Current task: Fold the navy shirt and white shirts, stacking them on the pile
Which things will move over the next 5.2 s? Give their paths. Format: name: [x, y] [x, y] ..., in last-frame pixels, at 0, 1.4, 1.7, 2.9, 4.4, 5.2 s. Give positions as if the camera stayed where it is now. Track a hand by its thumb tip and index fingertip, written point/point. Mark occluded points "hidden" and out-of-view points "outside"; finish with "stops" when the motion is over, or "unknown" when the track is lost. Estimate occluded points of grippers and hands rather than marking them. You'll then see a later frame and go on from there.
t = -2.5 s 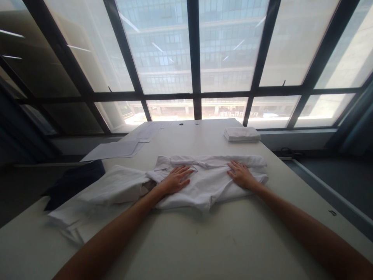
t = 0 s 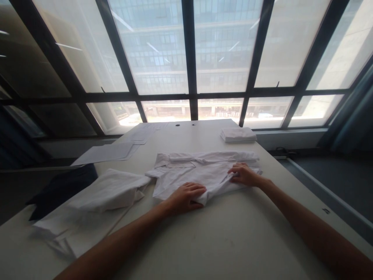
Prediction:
white long-sleeved shirt: [205, 176] [214, 185] [219, 189] [219, 188] [225, 187] [230, 180]
left hand: [203, 209]/[208, 192] [205, 241]/[220, 216] [209, 220]/[219, 204] [207, 162]/[206, 156] [196, 157]/[197, 153] [211, 167]/[213, 162]
right hand: [231, 178]/[229, 175] [232, 181]/[230, 171] [231, 183]/[229, 176] [230, 156]/[230, 151] [233, 156]/[233, 152] [241, 149]/[239, 143]

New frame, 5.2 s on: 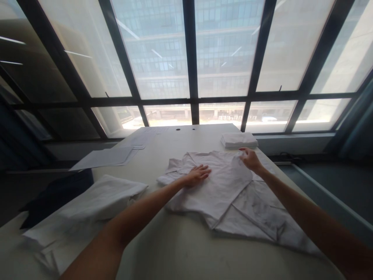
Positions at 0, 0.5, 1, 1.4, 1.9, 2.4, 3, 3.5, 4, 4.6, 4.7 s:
white long-sleeved shirt: [228, 189] [229, 194] [221, 195] [222, 193] [221, 192] [217, 192] [220, 193] [224, 191] [225, 191] stops
left hand: [209, 175]/[211, 169] [182, 192]/[186, 188] unknown
right hand: [241, 156]/[239, 150] [206, 183]/[201, 180] [242, 178]/[242, 174] [244, 184]/[244, 180] [226, 157]/[226, 155] [214, 150]/[214, 150] [212, 159]/[214, 153] [252, 186]/[257, 189] [266, 190]/[265, 187] [284, 205]/[275, 200] [285, 200]/[280, 202]

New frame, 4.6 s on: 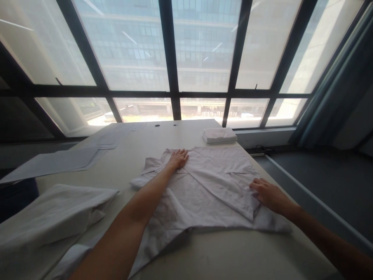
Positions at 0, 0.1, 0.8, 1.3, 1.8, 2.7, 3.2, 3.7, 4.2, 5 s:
white long-sleeved shirt: [209, 187] [209, 188] [209, 187] [210, 187] [210, 185] [209, 185] [209, 185] [209, 187] [213, 185] [197, 186]
right hand: [259, 195]/[251, 191] [259, 190]/[255, 192] [252, 177]/[251, 178] [250, 175]/[250, 169] [253, 179]/[250, 180] [251, 178]/[251, 173] [246, 177]/[246, 169] [233, 169]/[232, 162] [239, 168]/[241, 162] [151, 202]/[148, 194]

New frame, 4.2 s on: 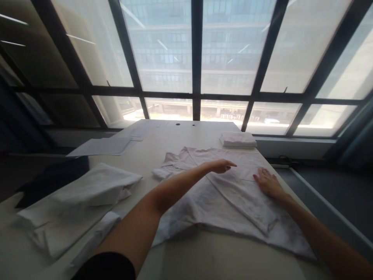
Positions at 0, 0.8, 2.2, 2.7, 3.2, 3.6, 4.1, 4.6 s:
white long-sleeved shirt: [224, 187] [209, 185] [227, 187] [225, 187] [222, 184] [222, 186] stops
left hand: [229, 168]/[236, 167] [112, 232]/[127, 207] [192, 159]/[197, 156] [189, 178]/[195, 175] [192, 188]/[197, 179] stops
right hand: [255, 175]/[257, 169] [167, 190]/[165, 183] [229, 146]/[227, 145] [232, 135]/[228, 136] unknown

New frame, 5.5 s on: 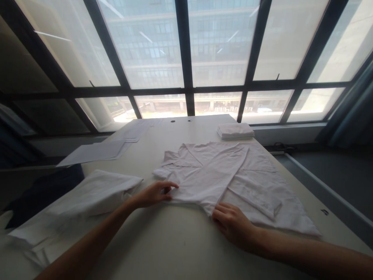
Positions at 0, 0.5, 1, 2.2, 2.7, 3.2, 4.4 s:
left hand: [173, 198]/[177, 190] [181, 185]/[186, 185] [203, 191]/[203, 177] [219, 214]/[227, 197] [222, 227]/[233, 207] [230, 240]/[242, 222] [214, 207]/[222, 202]
right hand: [217, 219]/[217, 229] [213, 205]/[208, 208] [208, 187]/[210, 174] [227, 149]/[230, 144] [228, 149]/[229, 144] [216, 152]/[218, 146] [187, 154]/[187, 148]

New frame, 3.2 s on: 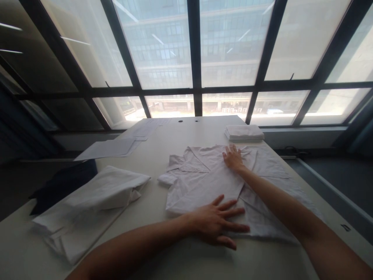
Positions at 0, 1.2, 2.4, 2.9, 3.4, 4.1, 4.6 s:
left hand: [237, 248]/[250, 229] [221, 211]/[230, 206] [175, 169]/[177, 164] [192, 183]/[197, 175] [189, 185]/[190, 171] [190, 182]/[193, 173] [198, 170]/[197, 161]
right hand: [224, 153]/[226, 147] [194, 154]/[194, 148] [194, 160]/[193, 155] [201, 150]/[198, 146] [186, 167]/[184, 160] [192, 164]/[191, 157] [202, 158]/[201, 153]

